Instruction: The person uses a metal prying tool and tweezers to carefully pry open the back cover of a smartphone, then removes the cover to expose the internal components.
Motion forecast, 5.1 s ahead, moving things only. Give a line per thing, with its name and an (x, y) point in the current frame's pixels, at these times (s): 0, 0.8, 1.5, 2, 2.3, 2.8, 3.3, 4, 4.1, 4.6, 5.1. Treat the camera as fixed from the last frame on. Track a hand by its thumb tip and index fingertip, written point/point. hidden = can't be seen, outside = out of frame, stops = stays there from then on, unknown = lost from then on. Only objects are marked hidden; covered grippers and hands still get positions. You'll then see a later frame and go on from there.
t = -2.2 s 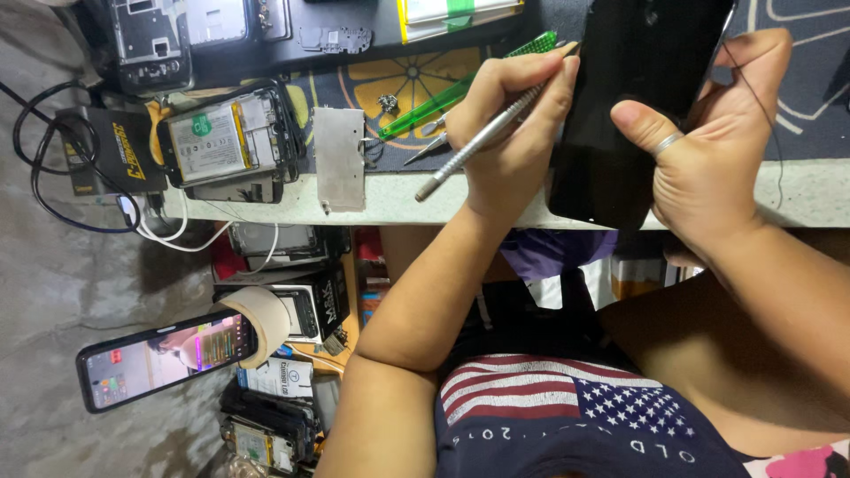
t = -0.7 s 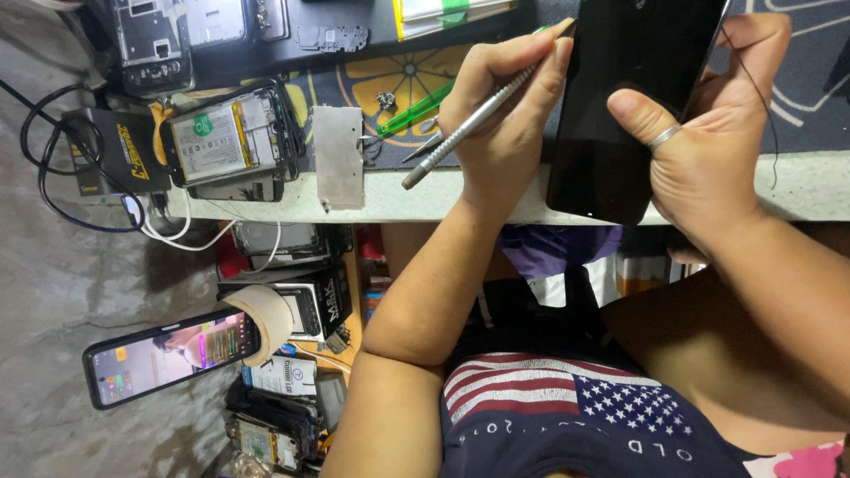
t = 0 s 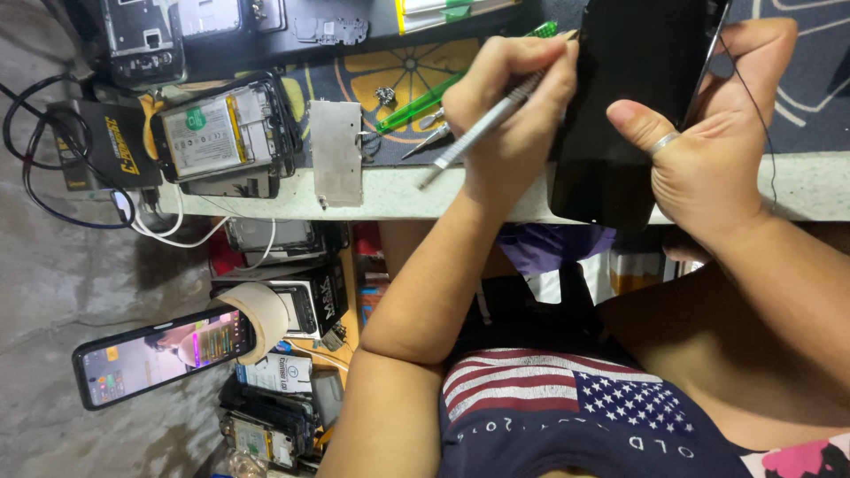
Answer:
black smartphone panel: (631, 90) (662, 112) (681, 175) (681, 171) (675, 169) (666, 175) (663, 179) (659, 180) (661, 180) (656, 188) (637, 195)
silver metal prying tool: (493, 117) (462, 155) (414, 157) (408, 171) (411, 171) (414, 167) (424, 174) (435, 177) (437, 177) stops
left hand: (571, 57)/(556, 63) (554, 109)/(542, 92) (476, 137)/(471, 135) (466, 163)/(457, 145) (462, 162)/(443, 148) (462, 163)/(453, 155) (476, 171)/(460, 165) (491, 172)/(474, 165) (492, 171)/(475, 165) (500, 171)/(481, 168) (502, 165)/(482, 162)
right hand: (613, 118)/(712, 62) (645, 104)/(696, 33) (654, 164)/(662, 96) (659, 160)/(654, 94) (654, 164)/(648, 105) (652, 170)/(650, 115) (646, 179)/(654, 109) (641, 178)/(647, 111) (643, 179)/(650, 113) (641, 188)/(648, 117) (630, 194)/(632, 135)

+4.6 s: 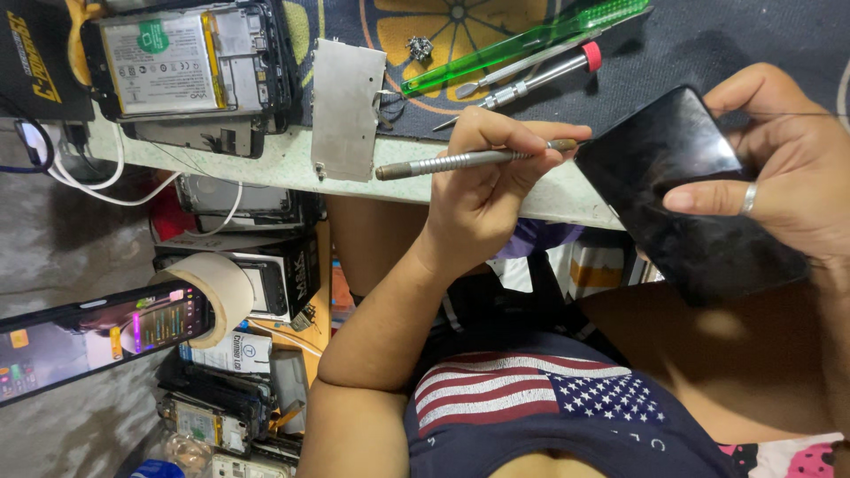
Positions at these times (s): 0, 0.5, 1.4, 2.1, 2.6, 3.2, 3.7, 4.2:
black smartphone panel: (691, 197) (667, 201) (673, 196) (668, 196) (660, 192) (711, 126) (628, 170) (637, 162)
silver metal prying tool: (478, 158) (480, 153) (474, 163) (468, 129) (467, 148) (544, 173) (480, 203) (494, 152)
left hand: (550, 159)/(530, 152) (552, 152)/(533, 146) (545, 156)/(526, 140) (535, 138)/(513, 126) (539, 145)/(516, 133) (611, 188)/(587, 175) (559, 217)/(553, 215) (561, 190)/(564, 176)
right hand: (674, 194)/(698, 119) (659, 199)/(672, 137) (653, 193)/(671, 131) (652, 193)/(668, 133) (645, 186)/(664, 124) (711, 105)/(786, 25) (841, 142)/outside (671, 153)/(689, 79)

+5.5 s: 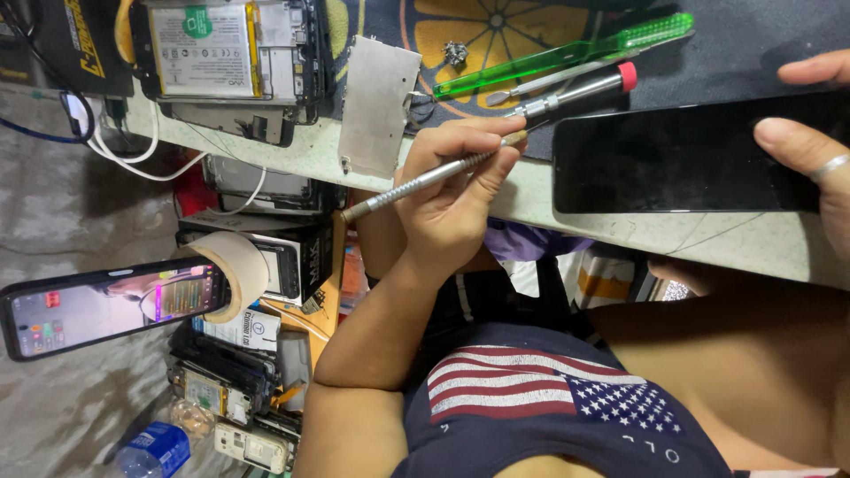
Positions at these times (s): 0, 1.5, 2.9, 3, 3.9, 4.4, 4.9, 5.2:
black smartphone panel: (697, 159) (725, 180) (750, 191) (749, 192) (725, 204) (717, 208) (724, 206) (716, 214)
silver metal prying tool: (438, 174) (653, 94) (667, 147) (677, 176) (665, 113) (646, 53) (658, 101) (645, 89)
left hand: (505, 160)/(489, 146) (758, 105)/(743, 91) (784, 126)/(783, 106) (780, 127)/(784, 117) (761, 117)/(748, 97) (727, 89)/(703, 75) (756, 117)/(737, 94) (730, 119)/(702, 101)
right hand: (758, 132)/(773, 79) (767, 124)/(829, 89) (776, 133)/(829, 98) (773, 136)/(825, 102) (751, 142)/(799, 114) (743, 150)/(786, 123) (746, 144)/(790, 120) (738, 146)/(776, 126)

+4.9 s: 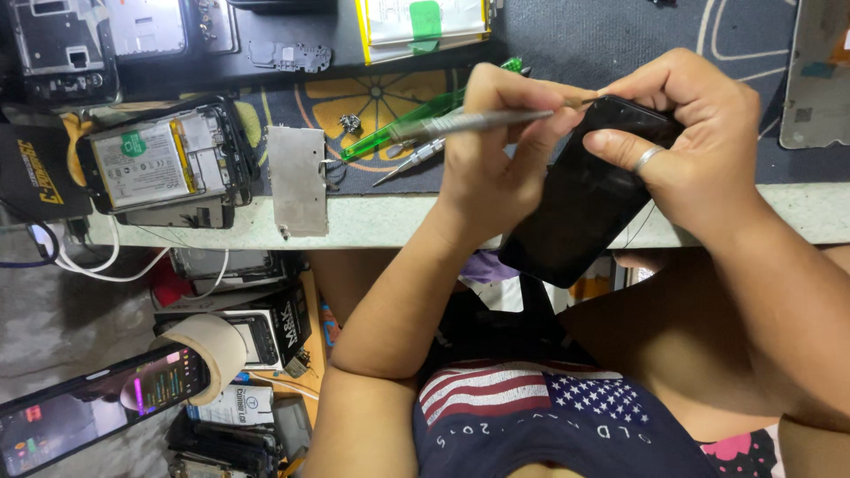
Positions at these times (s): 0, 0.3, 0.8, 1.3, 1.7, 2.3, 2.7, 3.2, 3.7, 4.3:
black smartphone panel: (590, 190) (588, 197) (588, 184) (584, 180) (584, 179) (587, 179) (591, 183) (607, 192) stops
silver metal prying tool: (489, 119) (488, 108) (473, 89) (482, 141) (484, 138) (489, 151) (483, 156) (488, 173) (484, 139) (484, 102)
left hand: (568, 115)/(544, 102) (564, 117)/(536, 108) (548, 99)/(527, 94) (565, 124)/(542, 112) (566, 119)/(543, 108) (569, 124)/(546, 113) (571, 131)/(546, 117) (582, 142)/(561, 130) (572, 135)/(543, 124) (565, 112)/(544, 105)
right hand: (589, 134)/(614, 106) (585, 136)/(607, 113) (589, 132)/(615, 99) (594, 123)/(628, 99) (595, 120)/(629, 95) (597, 120)/(634, 95) (596, 128)/(634, 106) (610, 141)/(646, 116) (601, 146)/(628, 121) (604, 138)/(628, 113)

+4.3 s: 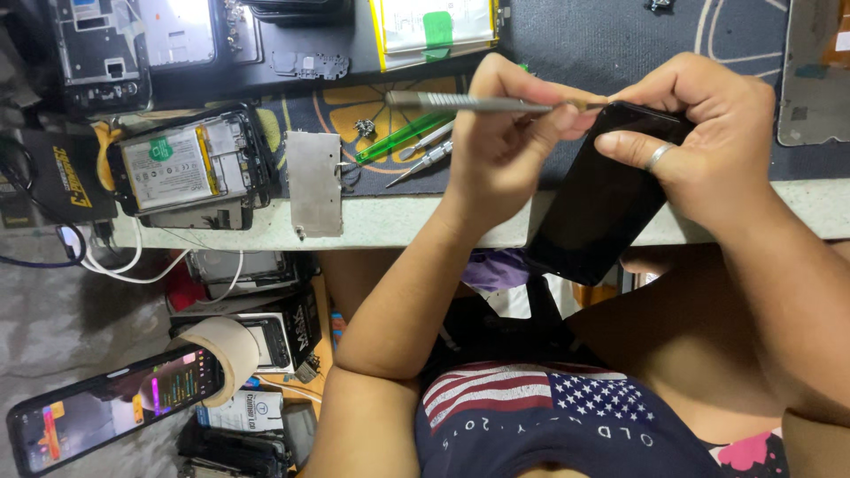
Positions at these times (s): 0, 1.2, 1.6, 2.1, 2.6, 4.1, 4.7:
black smartphone panel: (607, 193) (606, 187) (597, 169) (597, 167) (597, 166) (597, 171) (618, 155)
silver metal prying tool: (491, 104) (483, 94) (490, 121) (505, 137) (509, 149) (515, 168) (515, 167)
left hand: (567, 112)/(548, 106) (555, 103)/(537, 93) (570, 113)/(553, 102) (583, 117)/(564, 105) (587, 118)/(563, 108) (595, 128)/(566, 123) (593, 132)/(568, 126)
right hand: (605, 137)/(626, 114) (603, 128)/(621, 106) (610, 110)/(638, 81) (614, 109)/(642, 86) (614, 111)/(646, 85) (612, 110)/(637, 102) (637, 92)/(671, 72)

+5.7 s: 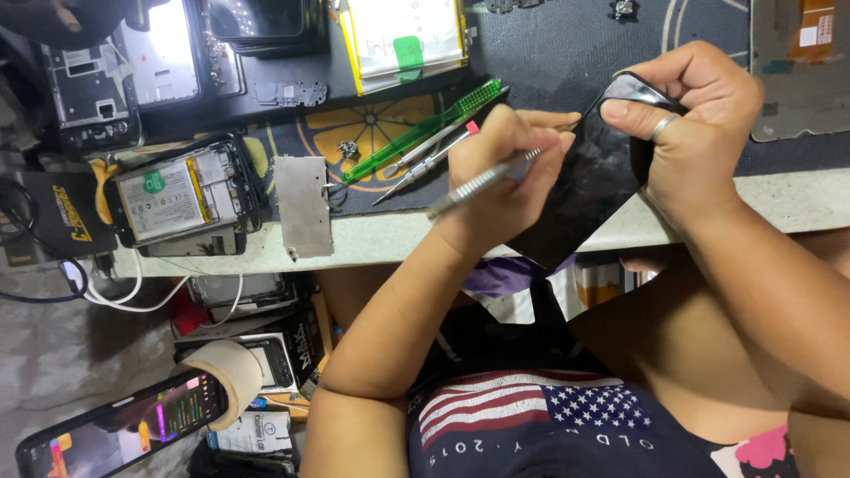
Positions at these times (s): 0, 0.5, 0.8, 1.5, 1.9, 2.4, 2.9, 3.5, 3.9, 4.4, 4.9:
black smartphone panel: (594, 170) (590, 168) (587, 165) (598, 160) (603, 158) (594, 163) (583, 167) (584, 170) (604, 157) (676, 110) (633, 152)
silver metal prying tool: (497, 174) (486, 140) (498, 163) (491, 179) (485, 181) (494, 178) (479, 157) (482, 148) (493, 174) (440, 168) (427, 157)
left hand: (570, 142)/(546, 139) (561, 127)/(533, 122) (566, 136)/(542, 133) (571, 136)/(546, 138) (569, 135)/(547, 139) (574, 132)/(547, 138) (562, 135)/(527, 135) (566, 127)/(531, 127) (579, 147)/(552, 137) (514, 127)/(485, 125) (507, 118)/(489, 112)
right hand: (608, 104)/(633, 87) (608, 102)/(633, 85) (603, 101)/(627, 80) (620, 80)/(638, 67) (628, 78)/(646, 68) (617, 86)/(635, 76) (615, 88)/(633, 83) (619, 81)/(636, 74) (638, 79)/(670, 66) (781, 84)/(800, 78) (717, 176)/(731, 155)

